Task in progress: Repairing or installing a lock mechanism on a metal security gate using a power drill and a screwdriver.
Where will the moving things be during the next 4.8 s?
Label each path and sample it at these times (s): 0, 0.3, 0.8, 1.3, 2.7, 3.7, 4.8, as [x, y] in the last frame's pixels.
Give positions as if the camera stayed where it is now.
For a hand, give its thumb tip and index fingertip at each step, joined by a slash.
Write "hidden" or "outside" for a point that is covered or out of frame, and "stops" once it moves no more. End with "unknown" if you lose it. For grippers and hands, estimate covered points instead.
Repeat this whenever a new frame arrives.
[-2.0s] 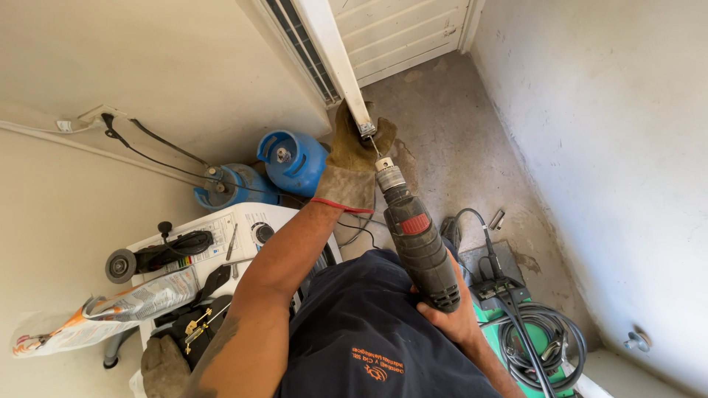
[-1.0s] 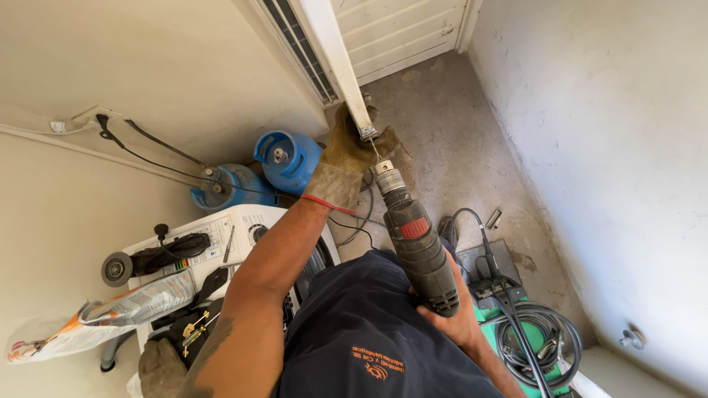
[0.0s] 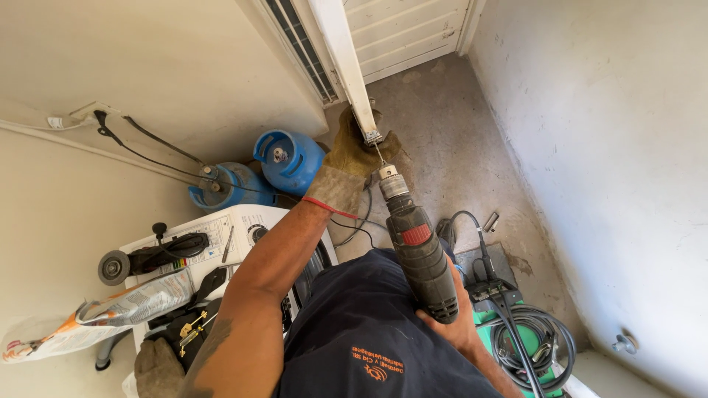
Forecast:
left hand: [392, 137]/[367, 103] [395, 135]/[369, 101] [395, 136]/[373, 103] [396, 135]/[371, 103] [398, 133]/[372, 105] [394, 131]/[386, 115] [397, 131]/[377, 108]
right hand: [419, 311]/[444, 254] [418, 309]/[441, 266] [412, 309]/[438, 277] [415, 309]/[444, 262] [414, 308]/[445, 259] stops

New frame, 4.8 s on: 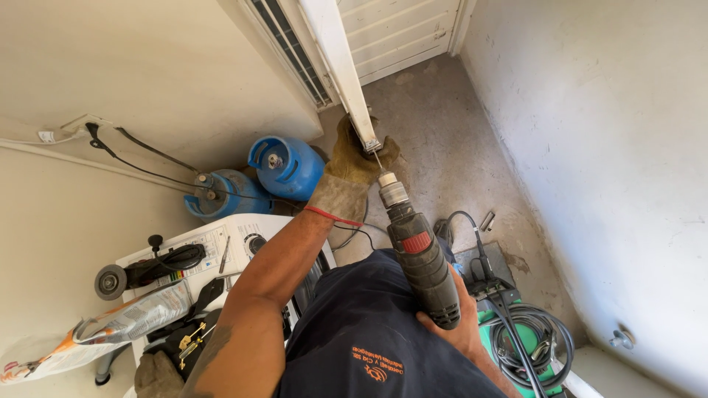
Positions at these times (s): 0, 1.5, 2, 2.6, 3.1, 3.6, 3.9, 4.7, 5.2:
grey and red power drill: [420, 256] [424, 253] [422, 238] [519, 270] [536, 282] [558, 265] [576, 247] [541, 195] [462, 156]
white barred metal security gate: [343, 77] [344, 75] [351, 78] [345, 77] [358, 70] [374, 45] [383, 32] [378, 26] [378, 26]
left hand: [389, 139]/[368, 116] [388, 136]/[374, 118] [381, 135]/[371, 123] [394, 136]/[375, 113] [415, 129]/[393, 108] [446, 116]/[435, 71] [468, 99]/[448, 68] [441, 157]/[459, 121] [435, 103]/[444, 95]
right hand: [419, 313]/[445, 260] [423, 308]/[450, 258] [425, 301]/[452, 252] [532, 356]/[499, 300] [552, 365]/[517, 306] [579, 348]/[533, 298] [597, 333]/[543, 296] [579, 272]/[526, 243] [532, 219]/[491, 162]

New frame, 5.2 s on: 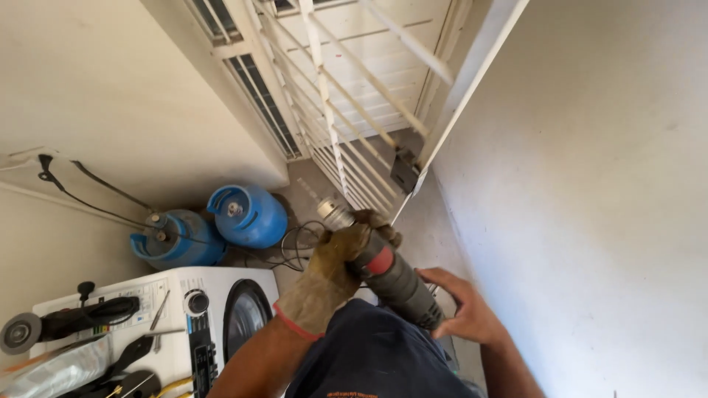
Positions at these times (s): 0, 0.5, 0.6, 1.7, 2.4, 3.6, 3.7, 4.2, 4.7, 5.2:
grey and red power drill: [383, 269] [363, 214] [363, 198] [500, 168] [513, 149] [509, 135] [511, 136] [512, 142] [472, 128] [455, 54]
white barred metal security gate: [341, 127] [350, 104] [351, 100] outside outside outside stops
left hand: [363, 226]/[372, 220] [353, 192]/[358, 177] [361, 174]/[361, 169] [511, 123]/[507, 121] [527, 16]/[522, 4] [531, 6]/[527, 16] [533, 7]/[528, 17] [531, 11]/[534, 2] [485, 112]/[490, 101] [472, 48]/[469, 34]
right hand: [432, 331]/[411, 269] [429, 156]/[442, 149] [437, 153]/[451, 148] [522, 164]/[464, 168] [542, 141]/[492, 141] [538, 129]/[490, 130] [540, 133]/[493, 134] [540, 140]/[496, 140] [502, 117]/[472, 116] [497, 59]/[497, 48]

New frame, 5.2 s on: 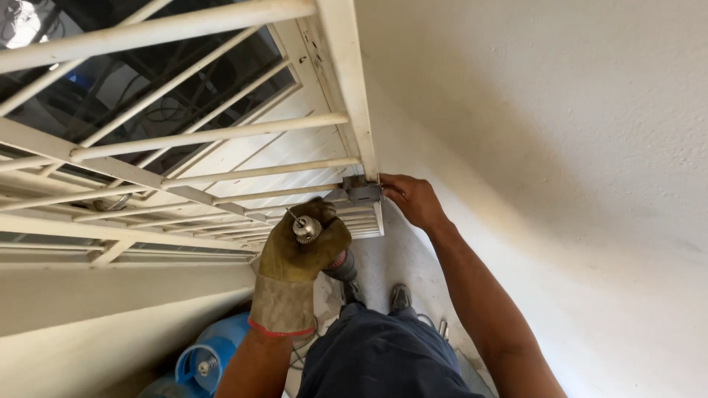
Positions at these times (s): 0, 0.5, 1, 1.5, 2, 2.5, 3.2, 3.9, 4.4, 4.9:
grey and red power drill: [325, 247] [312, 222] [305, 227] [282, 230] [280, 229] [282, 227] [289, 231] [285, 230] [319, 252] [406, 311]
white barred metal security gate: [221, 190] [221, 192] [217, 202] [215, 202] [197, 204] [205, 202] [214, 201] [213, 202] [219, 196] [219, 196]
left hand: [341, 229]/[330, 214] [343, 217]/[322, 195] [337, 225]/[321, 212] [312, 226]/[301, 211] [306, 224]/[295, 210] [308, 212]/[295, 201] [322, 220]/[304, 211] [306, 204]/[293, 199] [316, 211]/[317, 207] [363, 229]/[343, 200]
right hand: [381, 191]/[378, 176] [381, 192]/[377, 177] [383, 198]/[388, 181] [391, 201]/[396, 187] [352, 234]/[361, 195] [354, 257]/[355, 254] [385, 291]/[391, 291] outside [369, 275]/[367, 237] [408, 300]/[360, 284]

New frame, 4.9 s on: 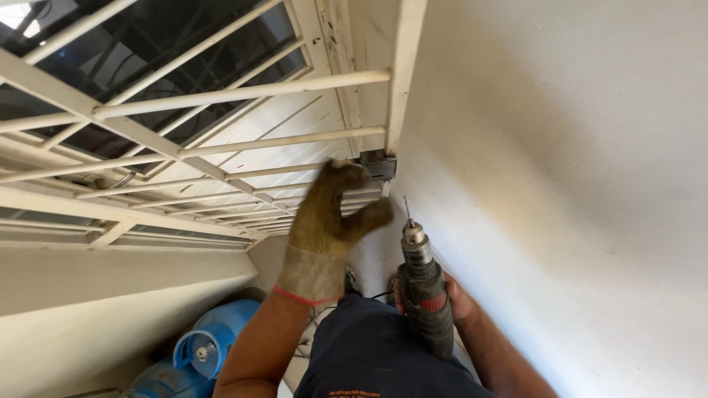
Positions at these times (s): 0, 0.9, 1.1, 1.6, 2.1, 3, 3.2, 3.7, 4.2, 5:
grey and red power drill: [425, 294] [393, 285] [397, 288] [406, 289] [406, 289] [408, 293] [410, 294] [410, 297] [410, 298] [395, 305]
left hand: [391, 211]/[372, 179] [427, 281]/[428, 248] [425, 280]/[425, 253] [430, 275]/[430, 267] [433, 279]/[430, 260] [437, 284]/[432, 269] [439, 282]/[435, 266] [438, 287]/[435, 269] [440, 294]/[430, 270] [420, 300]/[420, 264]
right hand: [429, 283]/[376, 267] [425, 250]/[417, 237] [402, 183]/[404, 161] [390, 168]/[389, 151] [390, 171]/[388, 154] stops

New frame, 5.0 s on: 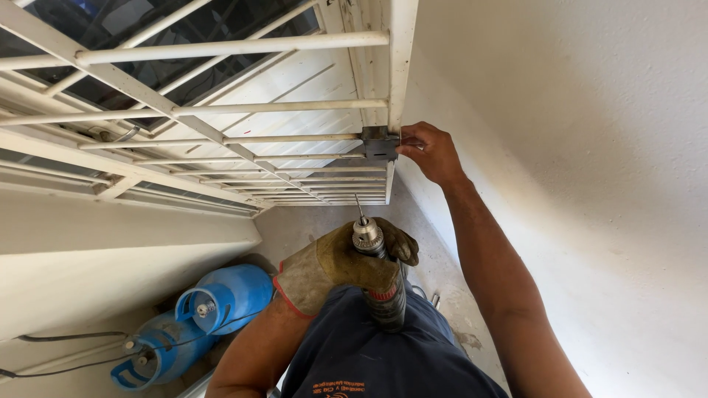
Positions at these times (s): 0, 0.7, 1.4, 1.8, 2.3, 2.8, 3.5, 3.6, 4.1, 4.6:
grey and red power drill: [381, 280] [381, 280] [374, 276] [373, 269] [369, 261] [351, 249] [334, 245] [335, 246] [346, 251] [355, 258]
white barred metal security gate: [228, 140] [226, 143] [227, 140] [231, 140] [233, 143] [243, 145] [248, 147] [249, 151] [247, 149] [239, 143]
left hand: [406, 277]/[412, 242] [417, 278]/[415, 245] [415, 263]/[409, 244] [413, 257]/[411, 239] [403, 232]/[407, 230] [371, 210]/[378, 210] [349, 205]/[356, 209] [349, 205]/[357, 209] [354, 205]/[363, 212] [363, 208]/[373, 217]
right hand: [396, 149]/[397, 133] [399, 156]/[400, 139] [405, 156]/[409, 140] [403, 157]/[409, 142] [402, 160]/[408, 145] [407, 160]/[415, 148] [414, 161]/[423, 154] [415, 160]/[424, 154] [412, 162]/[426, 150] [379, 180]/[394, 139]

